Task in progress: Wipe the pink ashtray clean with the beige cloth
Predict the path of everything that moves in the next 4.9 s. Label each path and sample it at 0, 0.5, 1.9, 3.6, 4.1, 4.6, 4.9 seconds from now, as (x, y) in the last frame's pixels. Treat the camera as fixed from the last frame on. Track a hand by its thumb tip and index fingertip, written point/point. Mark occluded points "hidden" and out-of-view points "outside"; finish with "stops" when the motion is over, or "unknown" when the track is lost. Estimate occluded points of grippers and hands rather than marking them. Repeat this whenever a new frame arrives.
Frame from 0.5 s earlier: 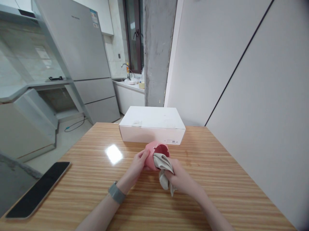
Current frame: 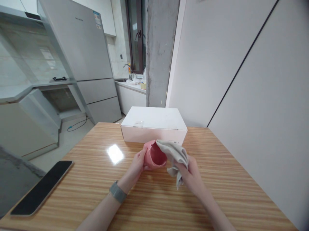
pink ashtray: (155, 155) (155, 151) (162, 151) hidden (156, 156) (161, 153) (158, 152)
beige cloth: (175, 158) (163, 160) (165, 166) (158, 168) (159, 171) (161, 167) (157, 168)
left hand: (147, 146)/(154, 149) (154, 155)/(159, 148) (155, 155)/(161, 156) unknown
right hand: (173, 162)/(168, 154) (156, 170)/(151, 157) (163, 171)/(158, 171) (158, 177)/(153, 174) (160, 180)/(154, 177) (160, 174)/(153, 170) (155, 174)/(147, 167)

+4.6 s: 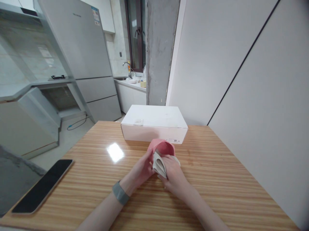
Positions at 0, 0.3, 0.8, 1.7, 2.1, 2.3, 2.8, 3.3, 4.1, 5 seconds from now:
left hand: (153, 149)/(162, 152) (150, 148)/(159, 149) (147, 146)/(156, 150) (152, 150)/(159, 150) (148, 145)/(160, 148) (147, 146)/(159, 149) (152, 149)/(161, 150) (152, 152)/(158, 154) (149, 150)/(160, 152) (150, 149)/(161, 153)
right hand: (160, 172)/(153, 168) (156, 173)/(148, 165) (160, 176)/(148, 169) (160, 171)/(152, 164) (159, 177)/(148, 165) (161, 179)/(149, 166) (158, 174)/(150, 160) (158, 172)/(151, 162) (160, 174)/(151, 163) (156, 174)/(150, 163)

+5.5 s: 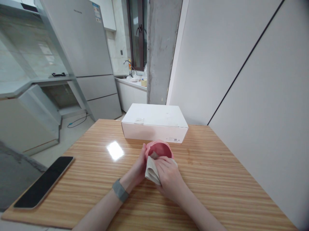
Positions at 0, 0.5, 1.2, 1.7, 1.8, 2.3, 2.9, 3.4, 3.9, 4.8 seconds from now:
beige cloth: (154, 169) (159, 160) (152, 161) (158, 163) (160, 161) (160, 160) (151, 168) (163, 162) (158, 161) (164, 159)
left hand: (148, 144)/(160, 154) (151, 147)/(161, 149) (147, 143)/(157, 145) (150, 147)/(158, 150) (151, 148)/(159, 146) (152, 149)/(160, 148) (144, 142)/(157, 149) (154, 152)/(161, 153) (150, 147)/(163, 152) (156, 152)/(163, 150)
right hand: (158, 178)/(147, 165) (159, 165)/(155, 165) (154, 169)/(149, 164) (161, 172)/(151, 163) (161, 167)/(154, 164) (158, 164)/(154, 162) (155, 178)/(144, 164) (163, 164)/(159, 165) (157, 168)/(153, 164) (164, 165)/(160, 163)

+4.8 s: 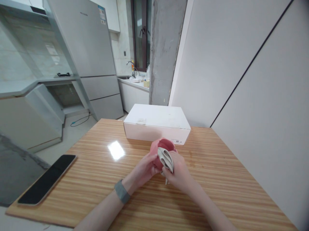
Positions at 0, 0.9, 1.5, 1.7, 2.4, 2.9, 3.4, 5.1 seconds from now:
beige cloth: (166, 160) (159, 162) (163, 162) (165, 161) (161, 162) (155, 171) (164, 164) (161, 168)
left hand: (158, 153)/(164, 152) (150, 146)/(161, 149) (154, 149)/(164, 150) (158, 153)/(164, 150) unknown
right hand: (166, 167)/(162, 165) (159, 170)/(155, 167) (163, 167)/(160, 167) (165, 164)/(163, 164) (160, 169)/(157, 165) (157, 177)/(150, 170) (162, 169)/(160, 168) (159, 173)/(157, 171)

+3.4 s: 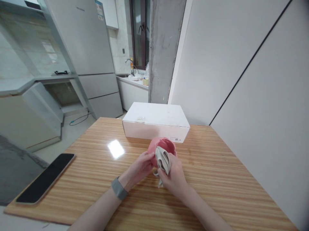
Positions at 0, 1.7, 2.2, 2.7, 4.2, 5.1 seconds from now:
pink ashtray: (162, 151) (162, 151) (159, 152) hidden (153, 153) (160, 156)
beige cloth: (163, 162) (160, 166) (157, 165) (155, 171) (187, 146) (175, 151)
left hand: (156, 154)/(161, 152) (154, 147)/(165, 152) (152, 147)/(158, 150) unknown
right hand: (161, 167)/(159, 166) (158, 171)/(156, 169) (156, 173)/(151, 167) (158, 180)/(152, 174) (187, 148)/(188, 146) (174, 152)/(172, 154)

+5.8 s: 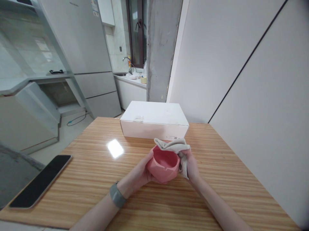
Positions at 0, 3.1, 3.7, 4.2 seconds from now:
pink ashtray: (164, 164) (161, 158) (158, 153) (162, 156)
left hand: (153, 151)/(165, 153) (159, 162)/(158, 144) (164, 160)/(148, 142) (157, 155)/(155, 142)
right hand: (179, 145)/(169, 147) (176, 144)/(170, 141) (175, 146)/(170, 141) (178, 144)/(173, 141)

